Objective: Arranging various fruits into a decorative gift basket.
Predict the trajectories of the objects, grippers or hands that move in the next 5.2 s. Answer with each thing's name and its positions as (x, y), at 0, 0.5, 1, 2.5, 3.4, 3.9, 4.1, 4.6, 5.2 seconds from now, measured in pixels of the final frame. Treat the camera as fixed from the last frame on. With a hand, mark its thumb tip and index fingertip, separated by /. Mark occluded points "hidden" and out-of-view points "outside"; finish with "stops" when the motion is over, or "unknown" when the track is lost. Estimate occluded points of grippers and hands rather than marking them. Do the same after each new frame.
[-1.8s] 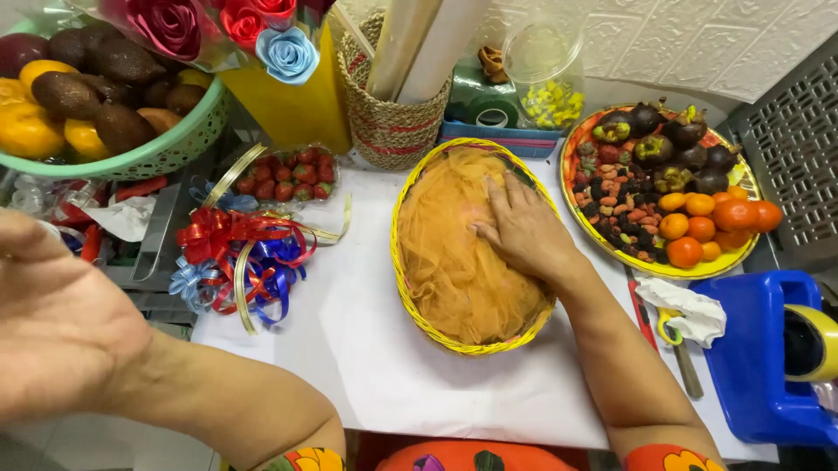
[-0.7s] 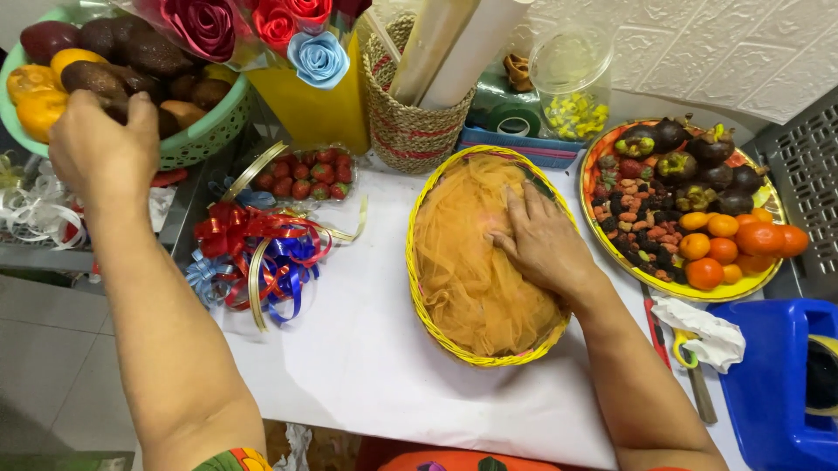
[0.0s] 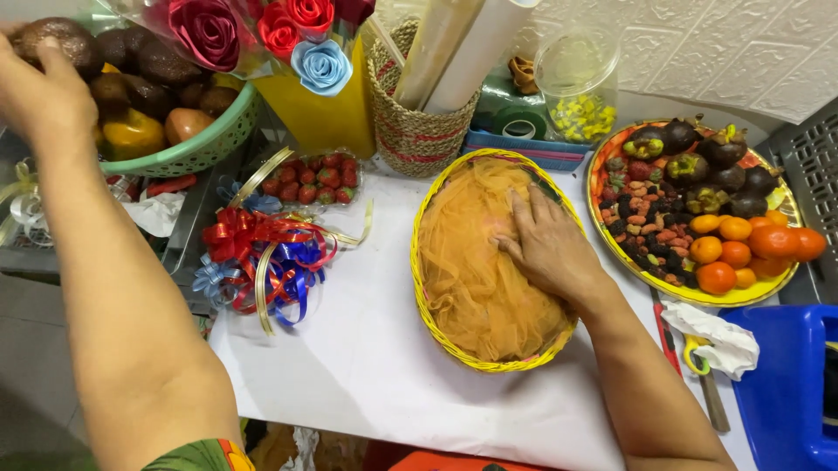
large brown snake fruit: (60, 46) (95, 49) stops
brown snake fruit: (109, 92) (109, 92) (109, 92) (109, 92) (109, 92) (109, 92) (109, 92) (108, 86) (131, 91)
left hand: (42, 37)/(25, 30) (72, 31)/(61, 32) (135, 77)/(80, 59) (267, 173)/(243, 162) (337, 277)/(304, 250) (182, 162)/(142, 156) (134, 127)/(69, 115) (145, 92)/(62, 81) (227, 64)/(179, 17)

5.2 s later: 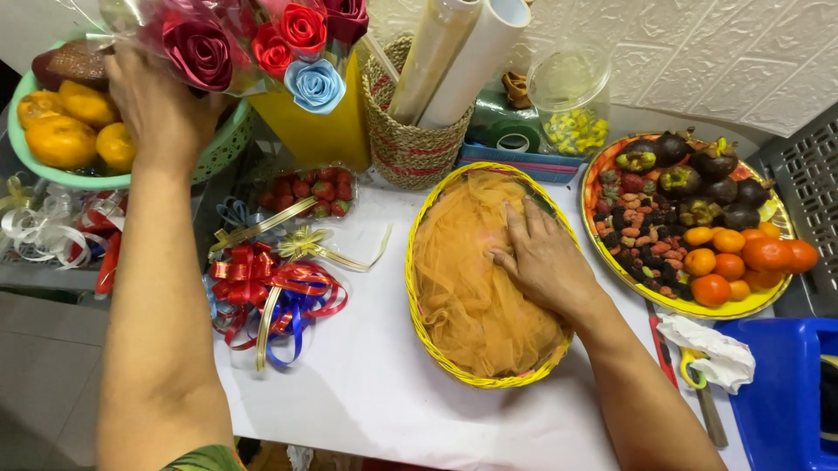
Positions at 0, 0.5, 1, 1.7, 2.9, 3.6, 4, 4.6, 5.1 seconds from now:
small yellow-orange mandarin: (119, 145) (119, 145) (119, 145) (129, 143) (157, 236) (456, 262) (480, 259) (556, 210) (519, 182)
left hand: (219, 82)/(170, 36) (132, 129)/(43, 104) (165, 152)/(72, 110) (148, 156)/(79, 121) (193, 235)/(132, 196) (469, 288)/(448, 229) (483, 285)/(467, 224) (470, 281)/(465, 241) (472, 281)/(465, 242)
right hand: (490, 252)/(507, 203) (491, 253)/(507, 202) (490, 252)/(507, 204) (489, 253)/(505, 203) (476, 272)/(482, 216) (469, 293)/(465, 227) (473, 276)/(477, 209) (543, 230)/(558, 176) (511, 194)/(528, 152)

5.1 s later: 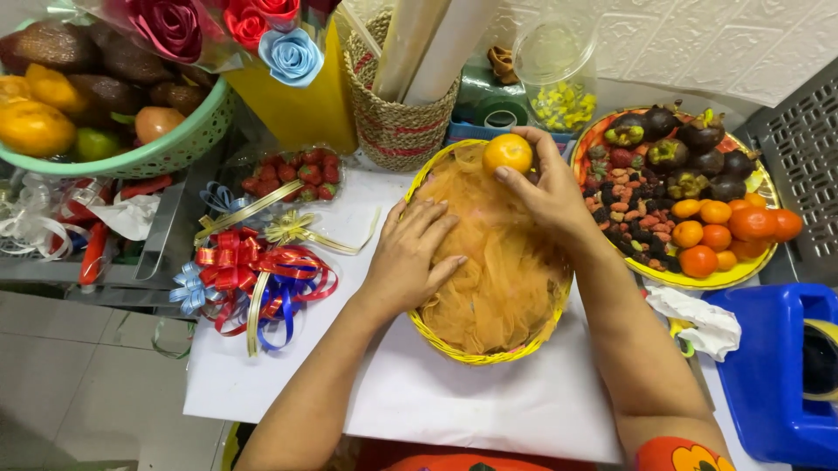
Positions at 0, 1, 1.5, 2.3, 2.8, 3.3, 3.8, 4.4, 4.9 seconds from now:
small yellow-orange mandarin: (508, 156) (482, 159) (489, 154) (476, 167) stops
left hand: (464, 258)/(456, 220) (463, 258)/(455, 221) (465, 258)/(455, 220) (465, 257)/(456, 220) (464, 258)/(456, 219) (466, 259)/(457, 220) (467, 256)/(457, 213) (202, 161)/(157, 142) (84, 122)/outside
right hand: (501, 170)/(517, 127) (475, 182)/(489, 134) (480, 172)/(500, 132) (476, 188)/(482, 143) (474, 182)/(483, 143) (472, 183)/(485, 137) (476, 194)/(472, 164) (481, 208)/(477, 163) (480, 207)/(479, 161)

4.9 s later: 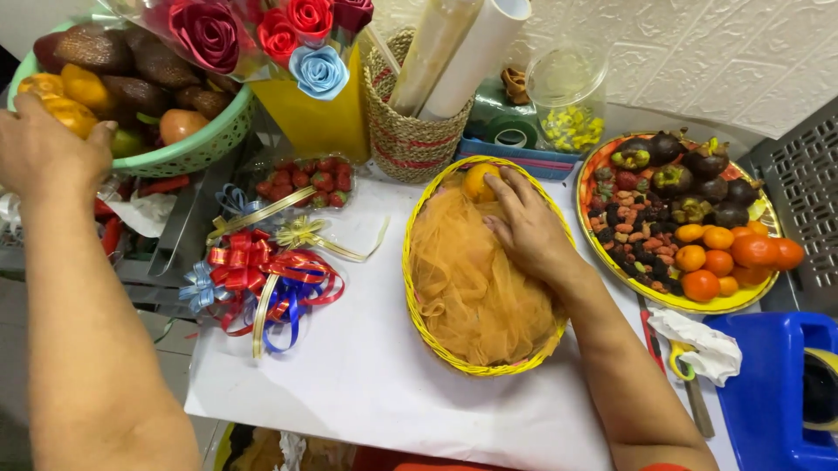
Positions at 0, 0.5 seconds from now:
large yellow-orange mandarin: (67, 120) (40, 121)
left hand: (110, 120)/(23, 104) (66, 111)/(48, 133)
right hand: (488, 221)/(489, 176) (507, 206)/(513, 163)

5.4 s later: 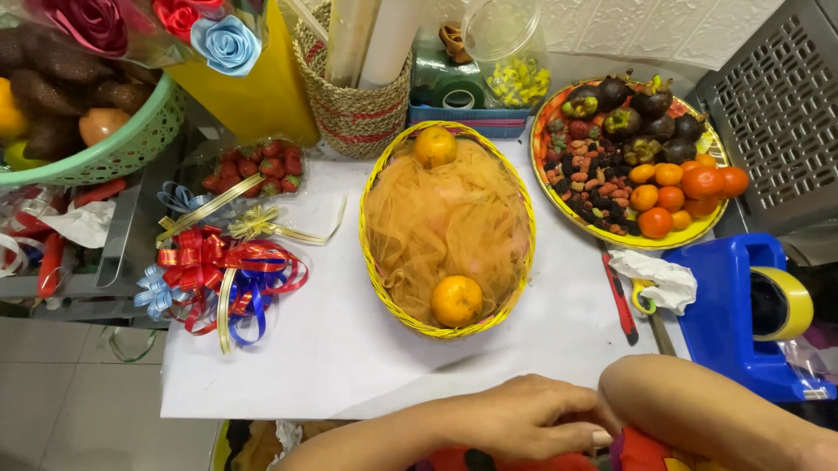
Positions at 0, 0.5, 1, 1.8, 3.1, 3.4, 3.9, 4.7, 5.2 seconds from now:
smooth yellow-orange mandarin: (7, 109) (7, 109) (7, 109) (7, 109) (7, 109) outside outside (282, 219) (450, 225)
right hand: (824, 400)/(825, 414) (540, 299)/(531, 265) (485, 287)/(483, 259) (456, 320)/(449, 278) (471, 314)/(455, 276) (469, 316)/(455, 276) (468, 317)/(454, 276) (471, 320)/(458, 272) (488, 275)/(503, 228)

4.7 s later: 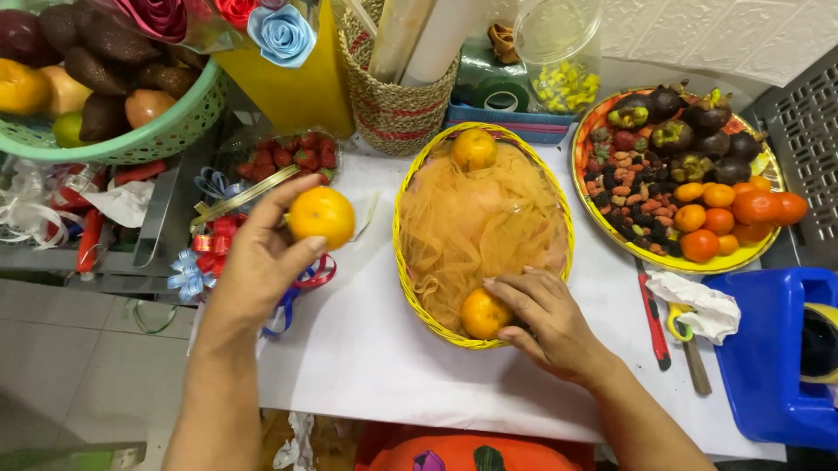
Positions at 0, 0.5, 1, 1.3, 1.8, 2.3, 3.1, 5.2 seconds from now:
smooth yellow-orange mandarin: (321, 218) (488, 235) (549, 251) (589, 216) (553, 213) (542, 214) (536, 215) (536, 218)
blemished yellow-orange mandarin: (20, 88) (20, 88) (20, 88) hidden hidden hidden hidden outside
left hand: (321, 243)/(310, 177) (493, 262)/(489, 197) (529, 274)/(524, 213) (471, 221)/(458, 180) (469, 225)/(449, 186) (465, 222)/(443, 184) (463, 232)/(447, 184) (40, 105)/outside
right hand: (500, 333)/(489, 282) (521, 289)/(542, 242) (545, 274)/(581, 232) (597, 226)/(609, 200) (553, 209)/(572, 189) (536, 231)/(548, 182) (535, 234)/(552, 192) (566, 230)/(558, 197)

